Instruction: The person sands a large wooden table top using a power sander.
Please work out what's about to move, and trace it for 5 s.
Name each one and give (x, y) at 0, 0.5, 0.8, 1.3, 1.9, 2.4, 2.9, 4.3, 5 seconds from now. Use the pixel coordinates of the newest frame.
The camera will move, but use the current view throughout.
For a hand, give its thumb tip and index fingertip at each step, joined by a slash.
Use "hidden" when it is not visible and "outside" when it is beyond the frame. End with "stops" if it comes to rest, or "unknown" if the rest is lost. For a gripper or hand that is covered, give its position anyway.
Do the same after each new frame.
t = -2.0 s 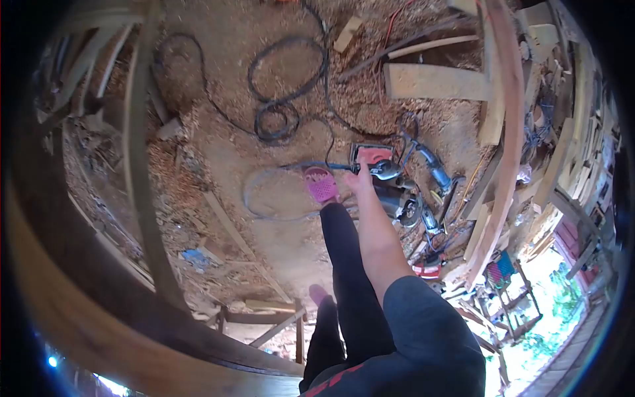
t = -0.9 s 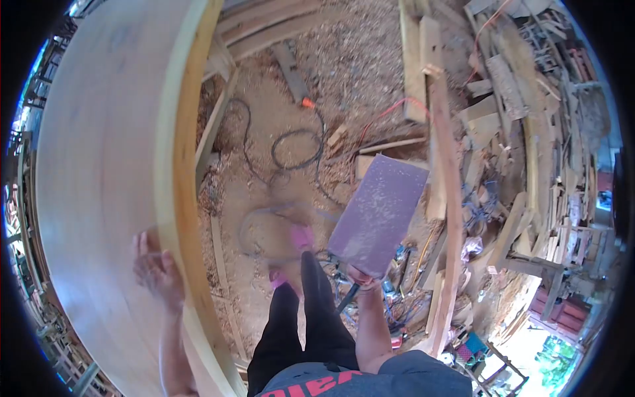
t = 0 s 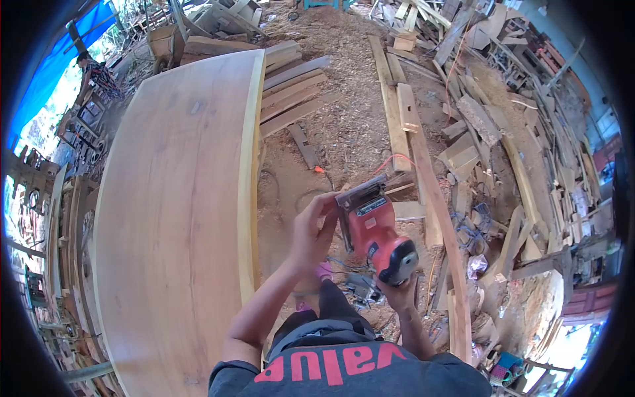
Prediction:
red and black power sander: (377, 230) (406, 268) (422, 291) (423, 304) (440, 303) (384, 300) (344, 271) (205, 319) (154, 389)
left hand: (339, 216)/(336, 193) (373, 239)/(371, 214) (378, 257)/(379, 235) (431, 239)/(441, 194) (377, 272)/(387, 251) (355, 242)/(382, 248) (310, 229)/(327, 229) (238, 309)/(241, 301) (189, 357)/(188, 359)
right hand: (376, 278)/(388, 264) (401, 296)/(430, 283) (415, 301)/(441, 298) (420, 317)/(422, 306) (447, 323)/(443, 319) (395, 321)/(396, 314) (370, 291)/(372, 287) (239, 302)/(234, 291) (181, 362)/(157, 362)

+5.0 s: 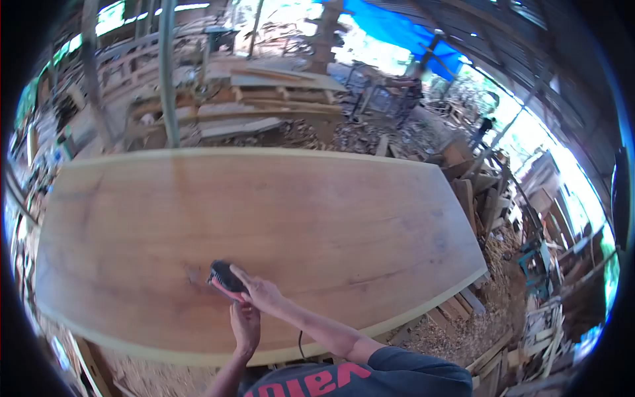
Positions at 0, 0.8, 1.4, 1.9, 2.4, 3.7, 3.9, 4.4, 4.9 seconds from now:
red and black power sander: (227, 281) (210, 298) (163, 289) (271, 333) (112, 295) (115, 267) (97, 227) (103, 269) (116, 326)
left hand: (258, 308)/(252, 304) (245, 290)/(238, 288) (177, 264)/(176, 269) (316, 326)/(306, 327) (119, 274)/(117, 278) (122, 302)/(119, 298) (105, 303)/(105, 302) (108, 314)/(108, 310) (128, 366)/(127, 349)
right hand: (245, 294)/(239, 265) (246, 307)/(237, 292) (188, 296)/(186, 286) (306, 339)/(297, 327) (133, 297)/(128, 288) (119, 272)/(116, 245) (94, 230)/(100, 210) (102, 277)/(105, 254) (117, 339)/(119, 319)

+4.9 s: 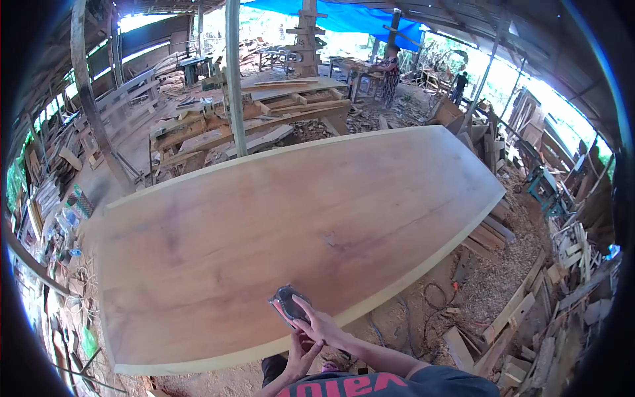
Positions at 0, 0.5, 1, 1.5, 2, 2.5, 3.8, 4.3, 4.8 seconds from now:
red and black power sander: (291, 307) (195, 202) (208, 265) (216, 301) (158, 211) (189, 279) (139, 230) (175, 335) (136, 271)
left hand: (319, 342)/(305, 329) (205, 293)/(199, 284) (228, 294)/(217, 285) (231, 310)/(237, 306) (164, 213)/(175, 215) (203, 288)/(216, 286) (150, 237)/(158, 236) (199, 347)/(198, 338) (149, 278)/(154, 272)
right hand: (295, 320)/(296, 293) (194, 201)/(201, 186) (213, 269)/(217, 245) (220, 314)/(223, 290) (158, 222)/(163, 205) (192, 295)/(192, 274) (138, 242)/(143, 223) (178, 345)/(173, 322) (136, 279)/(137, 258)

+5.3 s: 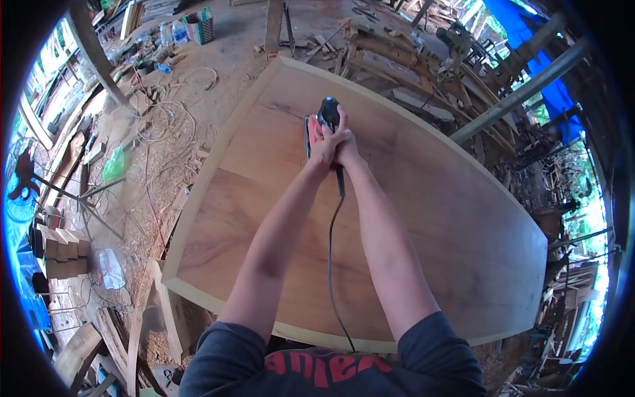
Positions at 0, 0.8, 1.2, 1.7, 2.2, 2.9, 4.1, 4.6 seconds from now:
red and black power sander: (324, 126) (324, 315) (297, 150) (286, 113) (267, 309) (255, 110) (201, 275) (208, 173)
left hand: (349, 135)/(343, 139) (347, 343)/(329, 311) (318, 172)/(300, 156) (305, 122)/(306, 127) (297, 341)/(283, 310) (268, 121)/(274, 123) (223, 307)/(221, 281) (221, 198)/(235, 187)
right hand: (329, 127)/(339, 120) (324, 327)/(347, 305) (296, 161)/(317, 138) (284, 122)/(302, 100) (268, 325)/(287, 302) (252, 122)/(270, 105) (199, 298)/(209, 268) (209, 194)/(225, 163)

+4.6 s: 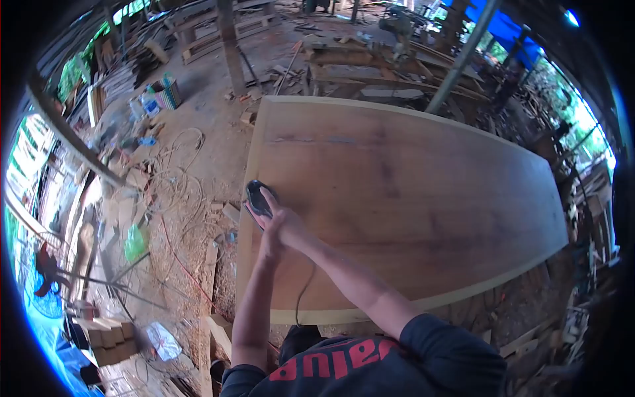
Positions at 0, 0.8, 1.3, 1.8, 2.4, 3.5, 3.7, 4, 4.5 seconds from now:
red and black power sander: (259, 201) (407, 287) (419, 221) (420, 157) (430, 267) (456, 166) (457, 201) (463, 274) (480, 222)
left hand: (280, 215)/(283, 207) (402, 308)/(398, 293) (414, 236)/(407, 229) (428, 158)/(415, 161) (415, 301)/(407, 292) (458, 179)/(451, 173) (456, 219)/(449, 211) (458, 296)/(449, 282) (480, 241)/(472, 230)
right hand: (264, 218)/(269, 190) (395, 304)/(413, 281) (412, 231)/(425, 214) (414, 138)/(419, 125) (419, 274)/(422, 260) (459, 149)/(454, 148) (464, 184)/(457, 182) (475, 273)/(474, 259) (472, 222)/(485, 215)

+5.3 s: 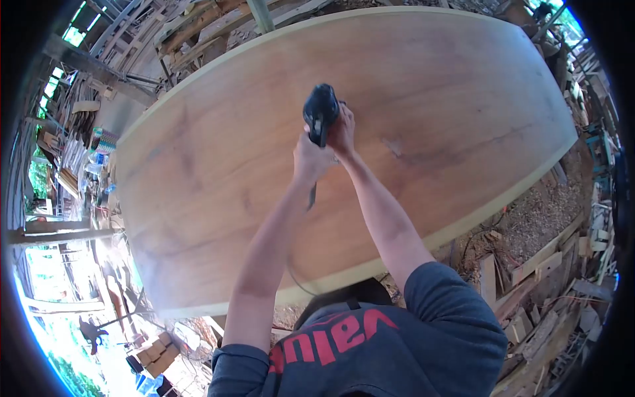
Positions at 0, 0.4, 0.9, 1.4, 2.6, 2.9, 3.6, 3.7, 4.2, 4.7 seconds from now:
red and black power sander: (321, 112) (362, 261) (358, 112) (342, 41) (404, 88) (374, 25) (439, 113) (454, 152) (456, 139) (405, 21)
left hand: (329, 145)/(318, 138) (366, 294)/(350, 272) (365, 144)/(353, 132) (353, 62)/(342, 56) (418, 115)/(400, 97) (387, 45)/(377, 40) (454, 140)/(440, 133) (468, 178)/(454, 167) (473, 168)/(458, 157) (418, 40)/(409, 36)
right hand: (313, 124)/(326, 104) (353, 259)/(373, 241) (347, 120)/(363, 102) (335, 49)/(345, 41) (397, 95)/(405, 81) (372, 36)/(378, 29) (428, 125)/(440, 102) (444, 160)/(458, 132) (448, 143)/(458, 124) (403, 31)/(407, 25)

